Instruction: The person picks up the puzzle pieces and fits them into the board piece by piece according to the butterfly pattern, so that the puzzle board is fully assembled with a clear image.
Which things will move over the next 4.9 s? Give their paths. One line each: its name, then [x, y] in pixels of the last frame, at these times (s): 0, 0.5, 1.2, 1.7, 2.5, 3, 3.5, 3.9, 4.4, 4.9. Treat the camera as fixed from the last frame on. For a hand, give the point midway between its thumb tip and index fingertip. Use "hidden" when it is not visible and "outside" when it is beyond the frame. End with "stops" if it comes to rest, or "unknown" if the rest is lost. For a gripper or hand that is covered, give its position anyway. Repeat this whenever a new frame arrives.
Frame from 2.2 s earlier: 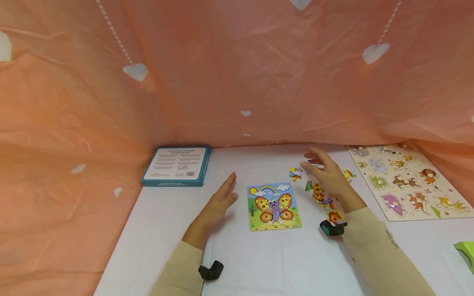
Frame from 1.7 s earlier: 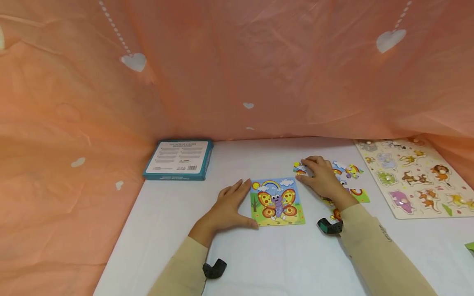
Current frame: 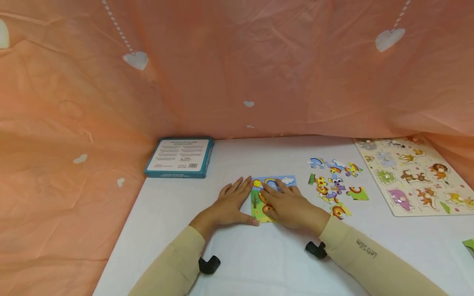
rainbow puzzle piece: [317, 163] [317, 163] [317, 163] [317, 163] [317, 163] [317, 161] [311, 159] [289, 171] [272, 183] [271, 184]
right hand: [259, 202] [255, 200] [274, 166] [307, 142] [317, 154] [318, 161] [313, 156] [292, 165] [275, 179] [273, 180]

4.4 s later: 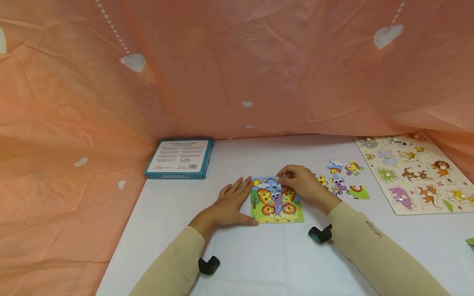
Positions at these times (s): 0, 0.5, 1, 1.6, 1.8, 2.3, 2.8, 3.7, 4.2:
right hand: [275, 179] [273, 180] [267, 199] [276, 180] [286, 170] [319, 147] [341, 141] [332, 165] [333, 162]

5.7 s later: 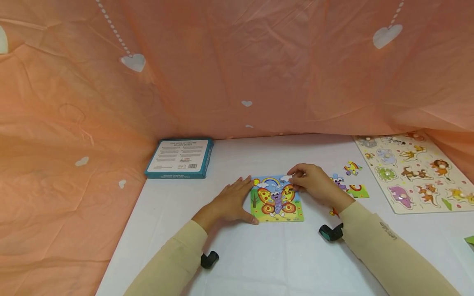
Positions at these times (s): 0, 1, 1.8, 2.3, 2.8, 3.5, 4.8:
tree and wing puzzle piece: [317, 179] [317, 179] [317, 179] [317, 179] [317, 179] [304, 175] [261, 196]
right hand: [286, 178] [302, 167] [333, 153] [324, 167] [317, 180] [306, 175] [265, 193]

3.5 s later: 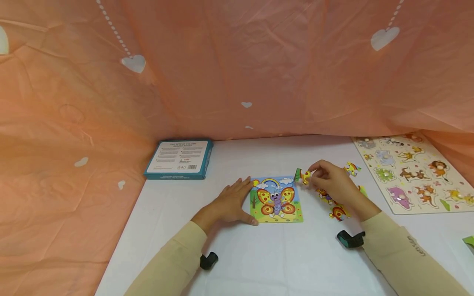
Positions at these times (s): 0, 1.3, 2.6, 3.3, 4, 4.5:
tree and wing puzzle piece: [303, 176] [261, 196] stops
right hand: [305, 175] [265, 194] [258, 210] [259, 212] [286, 181] [320, 163]

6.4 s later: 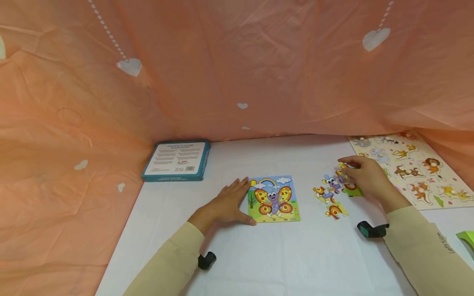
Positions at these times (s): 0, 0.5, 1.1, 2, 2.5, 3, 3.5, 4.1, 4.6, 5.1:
yellow wing puzzle piece: [342, 171] [316, 178] [296, 189] [284, 195] stops
right hand: [338, 165] [316, 172] [295, 184] [282, 195] [283, 211] [283, 211] [287, 197] [318, 166] [328, 168] [324, 180]

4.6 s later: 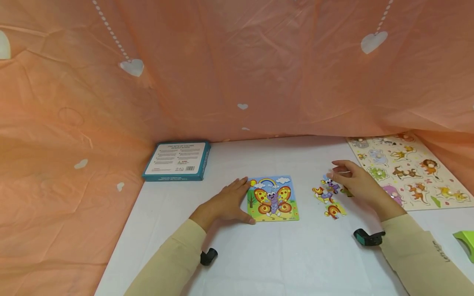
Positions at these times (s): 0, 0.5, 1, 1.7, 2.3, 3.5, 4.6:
butterfly face puzzle piece: [330, 184] [330, 182] [327, 180] [308, 185] [275, 196] stops
right hand: [327, 168] [323, 181] [321, 178] [303, 178] [275, 191] [268, 204] [276, 195]

